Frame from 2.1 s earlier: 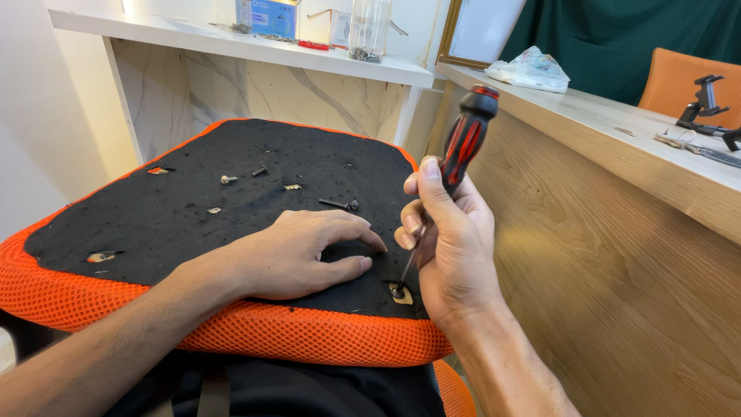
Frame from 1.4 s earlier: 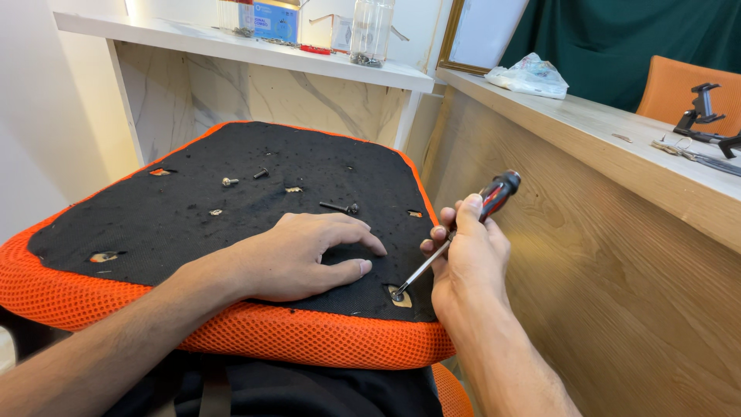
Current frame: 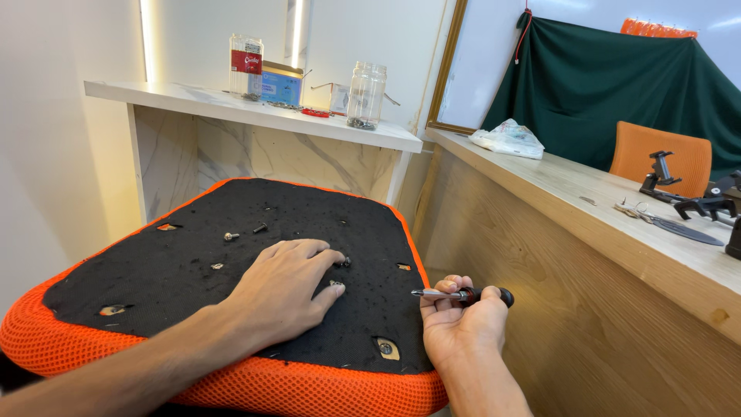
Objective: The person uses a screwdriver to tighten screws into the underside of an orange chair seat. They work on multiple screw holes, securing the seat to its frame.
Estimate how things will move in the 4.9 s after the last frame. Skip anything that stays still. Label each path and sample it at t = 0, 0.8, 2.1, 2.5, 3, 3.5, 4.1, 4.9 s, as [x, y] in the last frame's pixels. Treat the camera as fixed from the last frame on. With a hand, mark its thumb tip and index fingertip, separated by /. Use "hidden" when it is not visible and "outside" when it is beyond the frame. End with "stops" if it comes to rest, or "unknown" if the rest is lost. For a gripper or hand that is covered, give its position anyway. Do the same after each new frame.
red and black screwdriver: [465, 295] [463, 298] [463, 299] [459, 300] [458, 297] [458, 296] [459, 296] [372, 242]
long black screw: [340, 262] [335, 257] [316, 250] [202, 229] [186, 225] [155, 218] [169, 220] [176, 215]
left hand: [335, 293]/[336, 257] [331, 257]/[320, 256] [317, 243]/[322, 240] [200, 218]/[207, 216] [183, 214]/[191, 216] [157, 215]/[150, 210] [172, 217]/[173, 209] [174, 216]/[182, 212]
right hand: [496, 291]/[468, 287] [493, 289]/[464, 288] [491, 285]/[464, 287] [486, 285]/[460, 289] [485, 285]/[461, 287] [484, 281]/[461, 285] [484, 281]/[461, 286] [377, 222]/[367, 225]

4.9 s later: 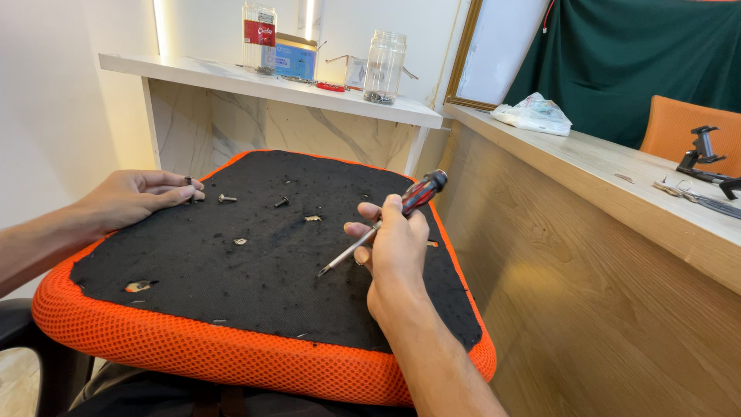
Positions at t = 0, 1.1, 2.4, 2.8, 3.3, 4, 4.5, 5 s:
red and black screwdriver: [391, 217] [279, 139] [246, 131] [246, 133] [239, 133] [186, 96] [189, 94] [194, 100]
long black screw: [190, 188] [213, 186] [217, 195] [216, 195] [212, 194] stops
orange chair seat with black underside: [272, 251] [298, 246] stops
left hand: [188, 189]/[195, 185] [214, 191]/[219, 191] [219, 202]/[220, 202] [220, 202]/[219, 203] [216, 193]/[219, 190] [212, 188]/[217, 188] [215, 193]/[222, 187] [218, 194]/[224, 192]
right hand: [398, 196]/[386, 199] [266, 133]/[279, 130] [225, 122]/[247, 119] [224, 125]/[244, 125] [214, 124]/[237, 122] [149, 63]/[158, 16] [158, 77]/[158, 5] [173, 83]/[172, 16]

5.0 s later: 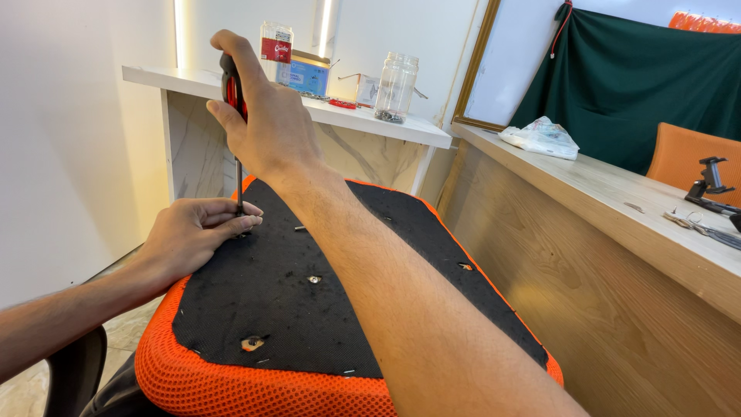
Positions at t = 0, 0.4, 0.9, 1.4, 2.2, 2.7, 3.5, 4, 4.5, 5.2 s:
red and black screwdriver: [236, 127] [238, 130] [250, 133] [248, 131] [247, 131] [250, 133] [233, 131] [226, 128] [221, 124] [212, 127]
long black screw: [241, 221] [241, 220] [240, 222] [240, 220] [240, 221] [240, 225] [224, 216] stops
orange chair seat with black underside: [338, 283] [338, 283] [338, 283] [338, 283] [338, 283] [338, 284] [310, 277] stops
left hand: [250, 220]/[254, 217] [253, 223]/[247, 223] [254, 225]/[244, 225] [255, 222]/[245, 228] [254, 233]/[242, 207] [217, 277]/[201, 310] [192, 283]/[191, 285] [212, 237]/[192, 214] [229, 214]/[219, 217] [229, 210]/[224, 211]
right hand: [216, 110]/[223, 45] [215, 119]/[226, 47] [235, 106]/[249, 52] [231, 102]/[243, 33] [234, 104]/[254, 33] [244, 116]/[259, 38] [229, 117]/[241, 44] [217, 117]/[223, 40] [206, 112]/[219, 43] [197, 115]/[196, 26]

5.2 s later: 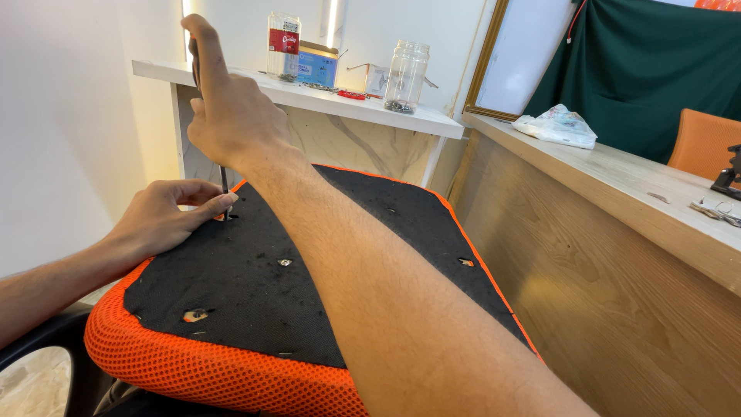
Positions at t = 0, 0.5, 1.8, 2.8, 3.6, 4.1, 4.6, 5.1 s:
red and black screwdriver: [210, 116] [204, 118] [230, 123] [222, 120] [222, 118] [234, 124] [236, 119] [242, 122]
right hand: [195, 105]/[190, 13] [190, 113]/[186, 20] [219, 97]/[235, 16] [205, 102]/[222, 32] [207, 99]/[219, 29] [230, 105]/[245, 28] [224, 102]/[243, 28] [231, 103]/[255, 35]

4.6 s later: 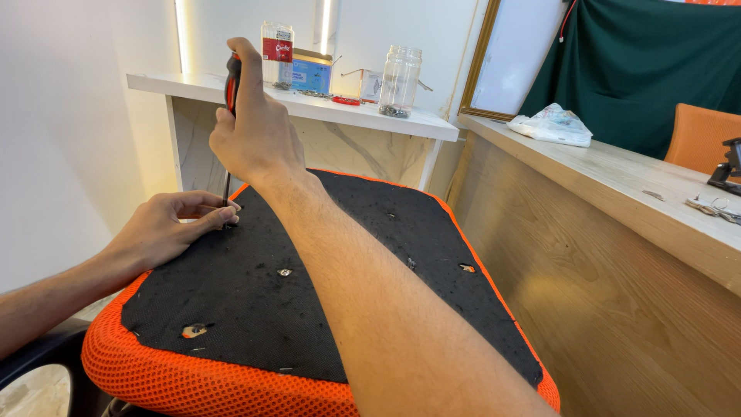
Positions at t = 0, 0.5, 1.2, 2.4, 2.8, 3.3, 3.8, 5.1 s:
right hand: [218, 110]/[234, 36] [225, 111]/[246, 43] [234, 127]/[251, 55] [214, 114]/[231, 45] [220, 114]/[238, 39] [213, 118]/[227, 49] [220, 125]/[233, 43] [209, 126]/[224, 56]

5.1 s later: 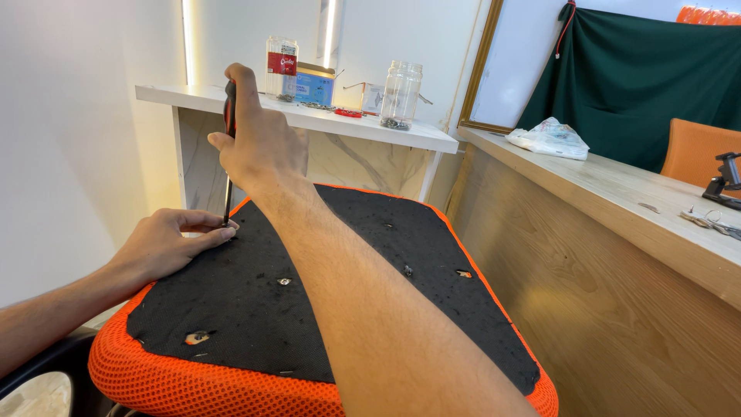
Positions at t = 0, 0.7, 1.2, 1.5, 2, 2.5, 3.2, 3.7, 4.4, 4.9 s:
left hand: [233, 232]/[227, 232] [232, 230]/[228, 232] [233, 230]/[227, 232] [233, 229]/[228, 230] [232, 231]/[228, 233] [231, 231]/[227, 233] [231, 231]/[226, 231] [238, 237]/[221, 214] stops
right hand: [216, 140]/[233, 75] [219, 132]/[236, 71] [226, 125]/[251, 65] [223, 124]/[246, 69] [213, 131]/[224, 63] [223, 126]/[239, 67] [232, 130]/[248, 71] [228, 140]/[234, 64] [234, 133]/[250, 67] [224, 134]/[246, 70]

